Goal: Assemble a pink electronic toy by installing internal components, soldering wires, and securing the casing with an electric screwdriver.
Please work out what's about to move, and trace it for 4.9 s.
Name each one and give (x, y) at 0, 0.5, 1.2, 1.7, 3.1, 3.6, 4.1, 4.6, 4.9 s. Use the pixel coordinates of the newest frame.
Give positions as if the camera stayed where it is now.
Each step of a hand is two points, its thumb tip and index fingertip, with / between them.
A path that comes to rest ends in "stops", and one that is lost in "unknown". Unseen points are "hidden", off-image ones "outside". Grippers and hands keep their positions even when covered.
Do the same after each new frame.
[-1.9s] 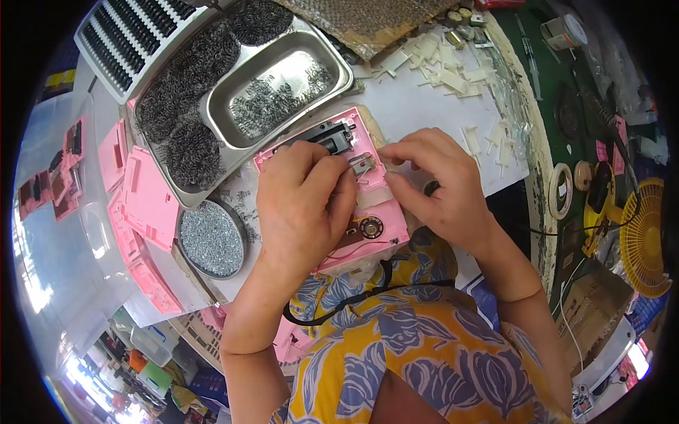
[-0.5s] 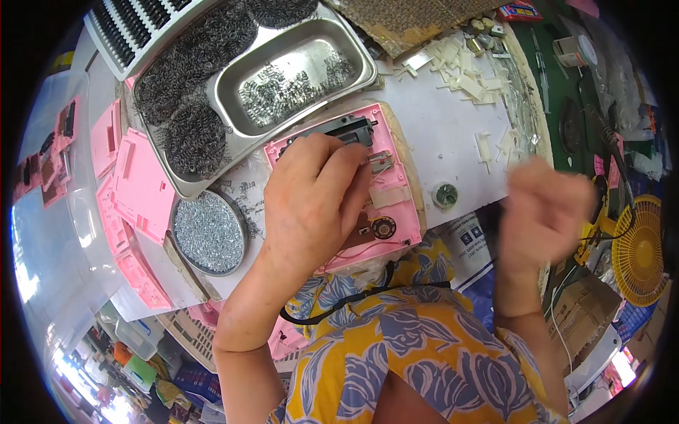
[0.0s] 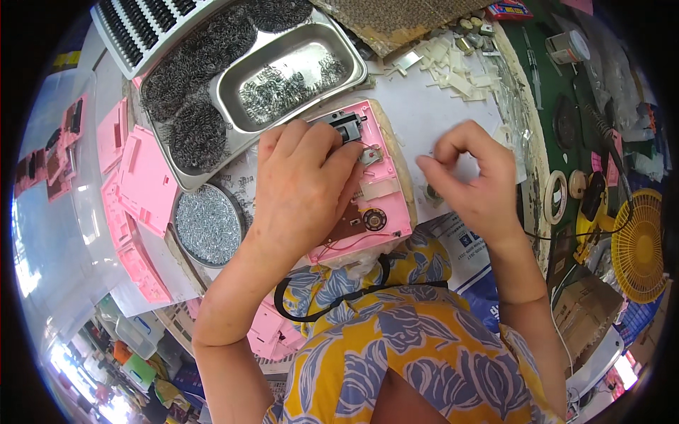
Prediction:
left hand: (355, 169)/(354, 151) (355, 170)/(358, 154) (363, 172)/(364, 159) (361, 163)/(361, 154) (359, 165)/(354, 160) (356, 163)/(353, 152) (355, 175)/(360, 154) (340, 211)/(355, 181) (346, 229)/(358, 182)
right hand: (423, 168)/(434, 131) (383, 155)/(394, 108) (394, 153)/(408, 109) (391, 155)/(401, 111) (391, 151)/(404, 116) (390, 156)/(400, 119) (404, 144)/(413, 111) (389, 235)/(386, 223) (414, 233)/(411, 210)

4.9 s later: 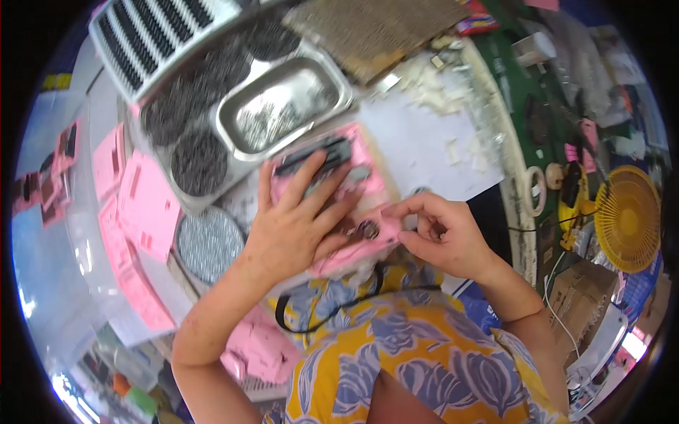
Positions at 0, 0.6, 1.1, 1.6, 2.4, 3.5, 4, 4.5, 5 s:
pink plastic back cover: hidden outside outside (547, 52) (157, 130) (200, 212) (365, 119) (416, 143) (335, 195)
left hand: (342, 241)/(349, 197) (334, 260)/(334, 202) (308, 233)/(300, 197) (341, 208)/(341, 175) (244, 172)/(210, 117) (247, 252)/(240, 207) (310, 171)/(274, 127) (332, 234)/(304, 167) (315, 230)/(268, 179)
right hand: (405, 237)/(400, 216) outside outside (583, 96)/(576, 80) (447, 130)/(428, 105) (389, 143)/(394, 127) (439, 111)/(434, 69) (470, 152)/(460, 110) (375, 216)/(379, 152)

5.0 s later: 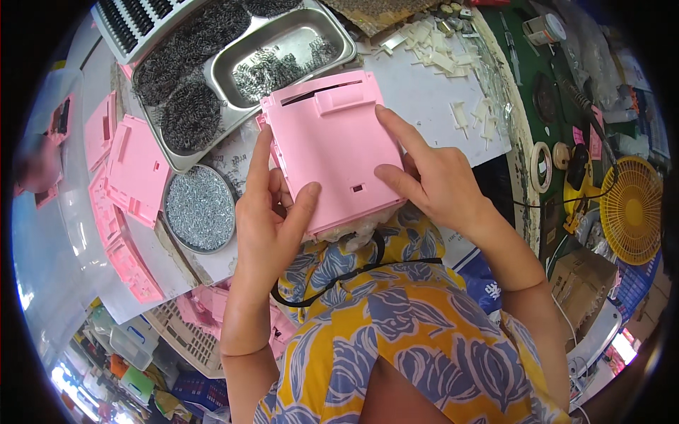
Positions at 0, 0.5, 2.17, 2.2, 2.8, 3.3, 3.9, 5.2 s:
gray electric screwdriver: hidden hidden hidden hidden (542, 111) (524, 200) (581, 209) (581, 187)
left hand: (312, 188)/(263, 133) (306, 210)/(283, 175) (211, 201)/(206, 204) (206, 197)/(202, 203) (303, 212)/(302, 207) (333, 219)/(320, 208) (185, 192)/(182, 203) (359, 189)/(337, 194)
right hand: (378, 175)/(384, 108) (376, 178)/(358, 124) unknown

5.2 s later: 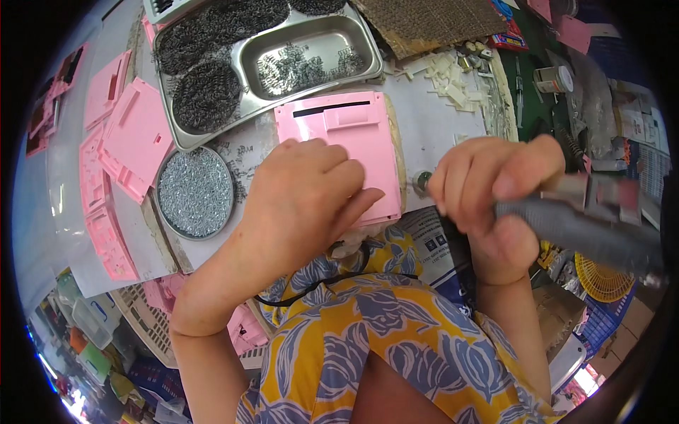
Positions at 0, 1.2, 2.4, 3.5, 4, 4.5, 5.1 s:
gray electric screwdriver: (568, 228) (529, 160) (573, 167) (276, 106) (222, 131) (331, 49) (336, 6)
left hand: (365, 201)/(345, 202) (360, 204)/(350, 201) (348, 179)/(345, 164) (276, 187)/(268, 183) (284, 189)/(272, 187) (259, 184)/(249, 183) (298, 208)/(279, 206)
right hand: (506, 235)/(500, 172) (444, 159)/(449, 125) (507, 170)/(503, 114) (251, 181)/(260, 84) (196, 204)/(241, 107) (309, 93)/(280, 40) (246, 77)/(256, 51)

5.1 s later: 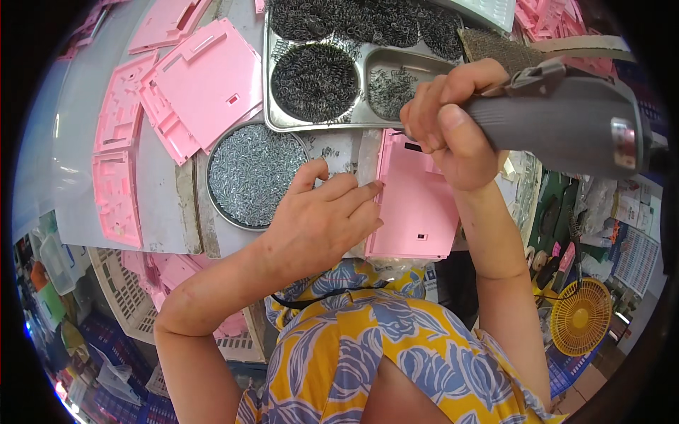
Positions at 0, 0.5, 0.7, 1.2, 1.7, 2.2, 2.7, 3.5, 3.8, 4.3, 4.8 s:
pink plastic back cover: (418, 195) (418, 195) (418, 195) (418, 195) (418, 195) (418, 195) (418, 195) (224, 304) hidden hidden hidden
gray electric screwdriver: (536, 122) (565, 213) (559, 231) (526, 197) (546, 190) (554, 291) (482, 340) (600, 290) (623, 241) (620, 184) hidden
pink toy body with circuit board: hidden hidden hidden hidden hidden hidden hidden hidden hidden outside (107, 80)
left hand: (367, 226)/(355, 220) (368, 205)/(369, 197) (374, 207)/(377, 199) (294, 178)/(284, 174) (285, 168)/(273, 168) (372, 244)/(374, 238) (304, 216)/(327, 190) (221, 272)/(202, 235) (124, 175)/(116, 152) outside (45, 122)/(127, 24)
right hand: (431, 111)/(444, 92) (520, 223)/(512, 157) (514, 267)/(505, 193) (413, 200)/(432, 166) (467, 221)/(464, 169) (488, 346)/(494, 286) (398, 318)/(413, 294) (605, 320)/(614, 282) (601, 261)/(592, 202) (595, 208)/(614, 163) (346, 229)/(456, 8)

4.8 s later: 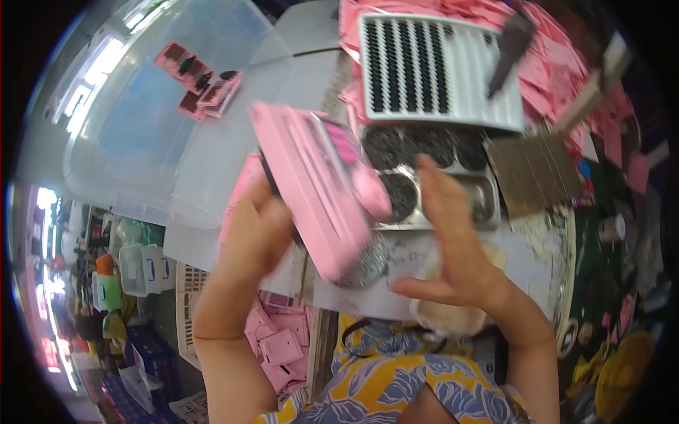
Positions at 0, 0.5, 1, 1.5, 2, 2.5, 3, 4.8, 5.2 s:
pink toy body with circuit board: (316, 189) (473, 288) (452, 273) (448, 267) (444, 267) (445, 266) (441, 268) stops
left hand: (288, 188)/(301, 155) (419, 334)/(435, 322) (422, 330)/(427, 321) (414, 317)/(418, 309) (443, 292)/(448, 287) (448, 315)/(461, 305) (412, 313)/(413, 306) (400, 319)/(410, 309) (399, 319)/(407, 309)
right hand: (395, 272)/(421, 169) (490, 291)/(483, 297) (471, 266)/(482, 271) (469, 292)/(481, 275) (482, 318)/(489, 294) (466, 353)/(467, 341) (441, 333)/(441, 310) (554, 76)/(551, 65) (459, 306)/(464, 300)

